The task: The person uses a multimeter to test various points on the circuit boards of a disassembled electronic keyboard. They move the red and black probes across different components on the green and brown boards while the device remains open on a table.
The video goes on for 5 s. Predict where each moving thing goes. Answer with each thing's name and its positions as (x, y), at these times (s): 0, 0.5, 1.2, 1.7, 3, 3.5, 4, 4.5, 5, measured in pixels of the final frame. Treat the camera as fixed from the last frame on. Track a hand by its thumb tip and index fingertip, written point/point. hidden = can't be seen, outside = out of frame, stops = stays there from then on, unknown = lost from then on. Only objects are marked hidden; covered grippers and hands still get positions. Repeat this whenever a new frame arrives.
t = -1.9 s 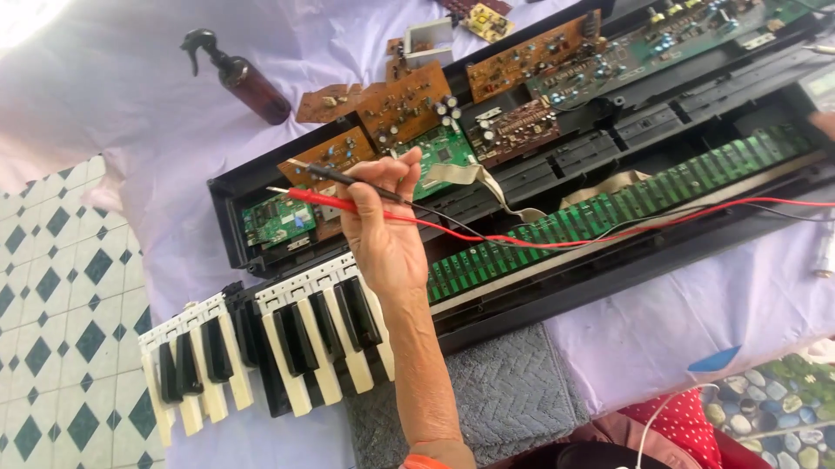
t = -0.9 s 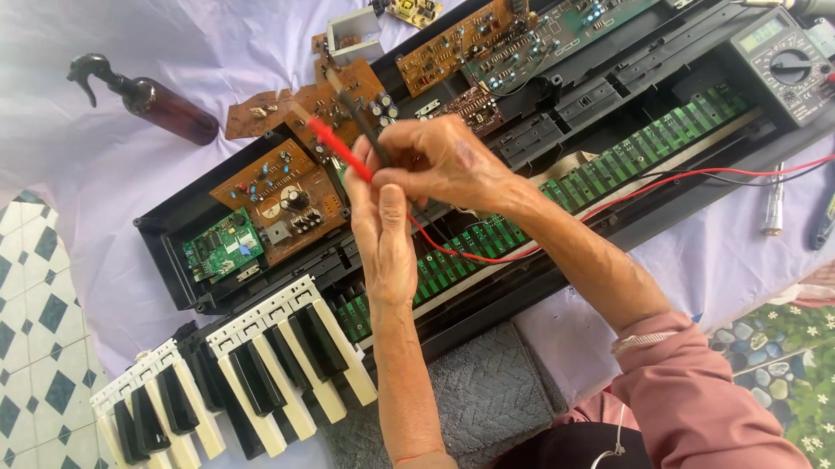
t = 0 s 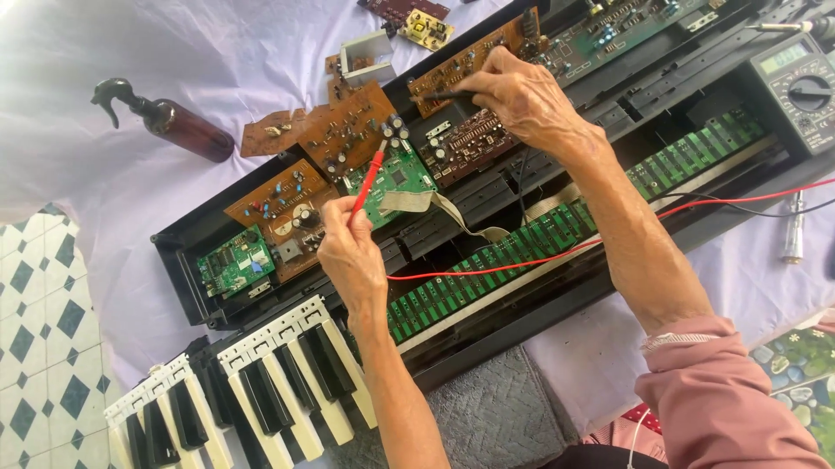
red multimeter probe: (369, 180) (417, 181) (439, 153) (426, 146) (457, 149) (459, 142) (445, 153) (440, 148) (440, 147)
black multimeter probe: (465, 95) (498, 102) (497, 105) (496, 103) (499, 119) (501, 110) (510, 101) (501, 104) (501, 101)
left hand: (350, 210)/(352, 207) (407, 197)/(401, 194) (425, 164)/(421, 166) (413, 163)/(410, 163) (444, 169)/(440, 165) (444, 167)/(439, 158) (432, 167)/(429, 159) (428, 156)/(428, 155) (428, 157)/(428, 155)
right hand: (474, 99)/(463, 84) (506, 98)/(498, 91) (508, 103)/(504, 97) (509, 101)/(505, 93) (507, 114)/(507, 105) (506, 114)/(503, 103) (515, 101)/(515, 93) (513, 100)/(508, 90) (512, 100)/(508, 90)

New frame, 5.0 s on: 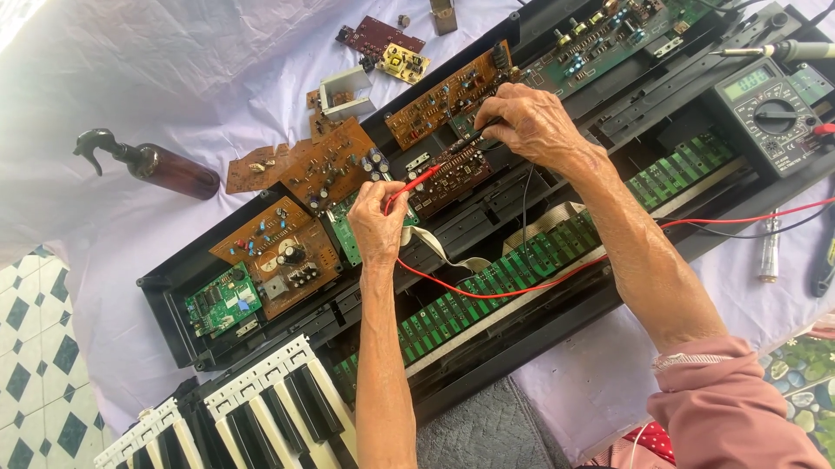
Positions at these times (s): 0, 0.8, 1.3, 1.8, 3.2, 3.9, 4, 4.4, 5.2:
red multimeter probe: (416, 182) (418, 184) (417, 183) (416, 181) (381, 160) (376, 160) (373, 158) (380, 160) (390, 162)
black multimeter probe: (474, 135) (478, 140) (476, 134) (473, 140) (449, 105) (446, 109) stops
left hand: (405, 192)/(405, 191) (406, 195)/(407, 193) (404, 193)/(406, 193) (403, 191)/(404, 191) (369, 181)/(367, 179) (365, 184)/(366, 180) (364, 185)/(365, 179) (368, 185)/(373, 178) (373, 187)/(378, 181)
right hand: (484, 134)/(479, 125) (492, 133)/(486, 128) (486, 131)/(484, 122) (483, 136)/(481, 126) (451, 106)/(459, 96) (461, 112)/(455, 103) (460, 114)/(455, 104) (456, 116)/(461, 108) (460, 113)/(462, 106)

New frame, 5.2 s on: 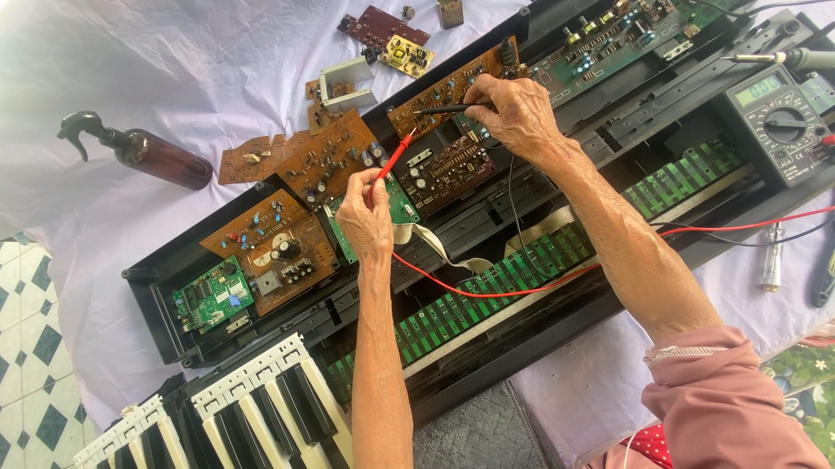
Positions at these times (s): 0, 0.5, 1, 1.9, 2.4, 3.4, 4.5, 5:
red multimeter probe: (394, 158) (420, 177) stops
black multimeter probe: (453, 108) (452, 109) (452, 108) (453, 105) (463, 92) (470, 98) stops
left hand: (375, 182)/(380, 176) (399, 187)/(404, 185) stops
right hand: (467, 109)/(470, 102) (466, 111)/(468, 102) (466, 110)/(469, 103) (470, 104)/(469, 100) (480, 86)/(478, 84) (486, 95)/(484, 92) stops

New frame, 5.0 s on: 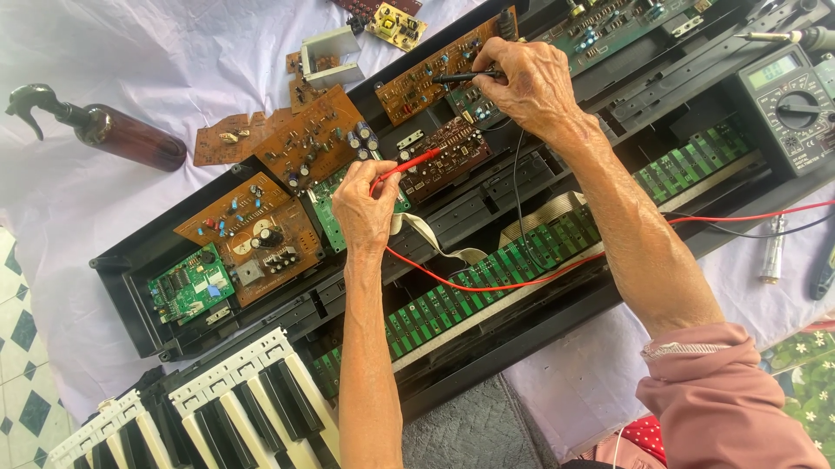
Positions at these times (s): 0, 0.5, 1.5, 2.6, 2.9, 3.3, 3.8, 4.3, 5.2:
red multimeter probe: (412, 163) (411, 163) (415, 162) (415, 162) (415, 159) (411, 159) (409, 163) (369, 140) (315, 146)
black multimeter probe: (466, 77) (465, 69) (502, 44) (500, 46) (502, 44) (506, 38) (473, 51) (406, 97) (361, 122)
left hand: (396, 173)/(397, 170) (396, 172)/(397, 170) (398, 173)/(397, 171) (396, 173)/(397, 171) (396, 172)/(397, 168) (398, 173)/(396, 165) (397, 174)/(396, 168) (357, 162)/(357, 159) (304, 179)/(301, 172)
right hand: (481, 74)/(481, 69) (481, 68)/(484, 61) (523, 47)/(521, 40) (521, 47)/(520, 40) (520, 47)/(519, 40) (522, 41)/(525, 32) (495, 57)/(495, 42) (429, 95)/(432, 88) (383, 120)/(385, 115)

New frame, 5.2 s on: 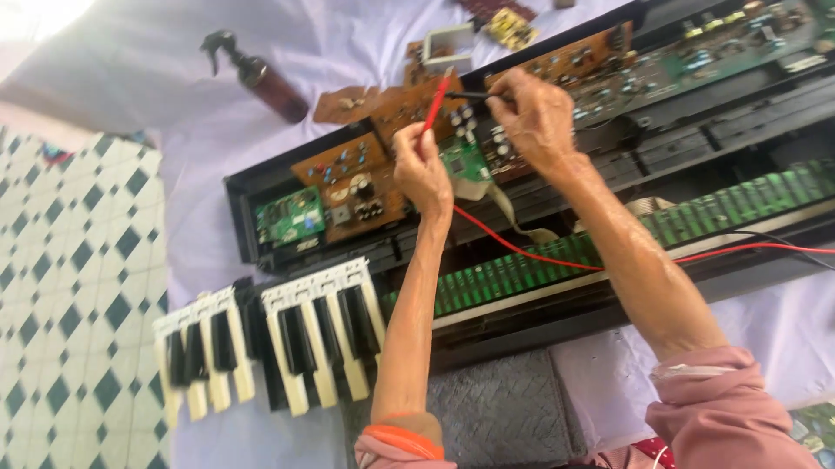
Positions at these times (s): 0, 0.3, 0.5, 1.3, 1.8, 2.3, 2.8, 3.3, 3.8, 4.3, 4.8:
red multimeter probe: (434, 107) (425, 111) (407, 111) (397, 135) (393, 136) stops
black multimeter probe: (476, 95) (475, 95) (469, 96) (471, 105) (463, 105) (442, 107) (446, 107) (453, 102) (450, 105) (463, 101) (463, 106)
left hand: (418, 133)/(417, 128) (408, 134)/(405, 129) (394, 136)/(391, 132) (386, 147)/(386, 150) (386, 150)/(385, 148) stops
right hand: (495, 96)/(499, 92) (491, 94)/(495, 91) (490, 96)/(494, 92) (484, 104)/(495, 101) (478, 111)/(485, 105) (455, 112)/(460, 103) (463, 110)/(467, 103) (472, 105)/(473, 98) (466, 104)/(471, 101) (478, 100)/(482, 96) (479, 102)/(483, 99)

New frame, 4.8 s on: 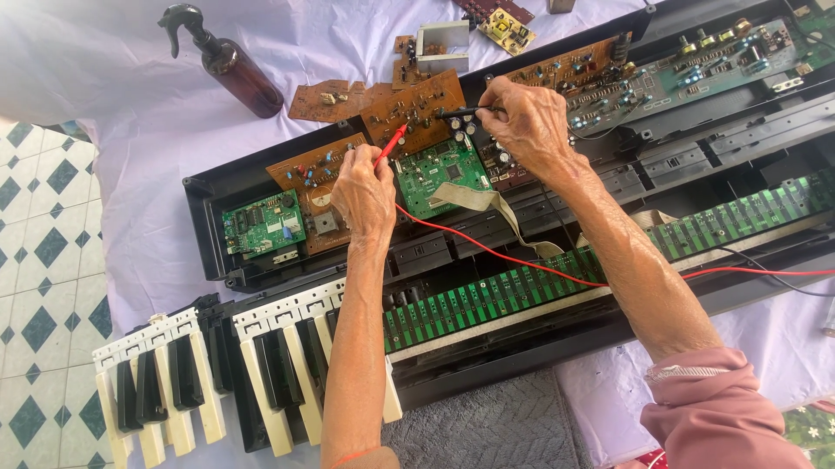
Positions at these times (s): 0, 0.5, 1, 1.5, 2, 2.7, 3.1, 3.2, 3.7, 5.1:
black multimeter probe: (467, 112) (462, 114) (473, 100) (472, 100) (447, 122) (468, 108) (471, 113) (470, 112) (468, 114) (472, 106)
right hand: (485, 108)/(490, 106) (479, 111)/(484, 108) (492, 95)/(498, 93) (488, 101)/(494, 98) (463, 124)/(468, 115) (485, 104)/(490, 101) (486, 105)/(491, 105) (485, 107)/(490, 108) (481, 110)/(487, 111) (486, 103)/(490, 107)

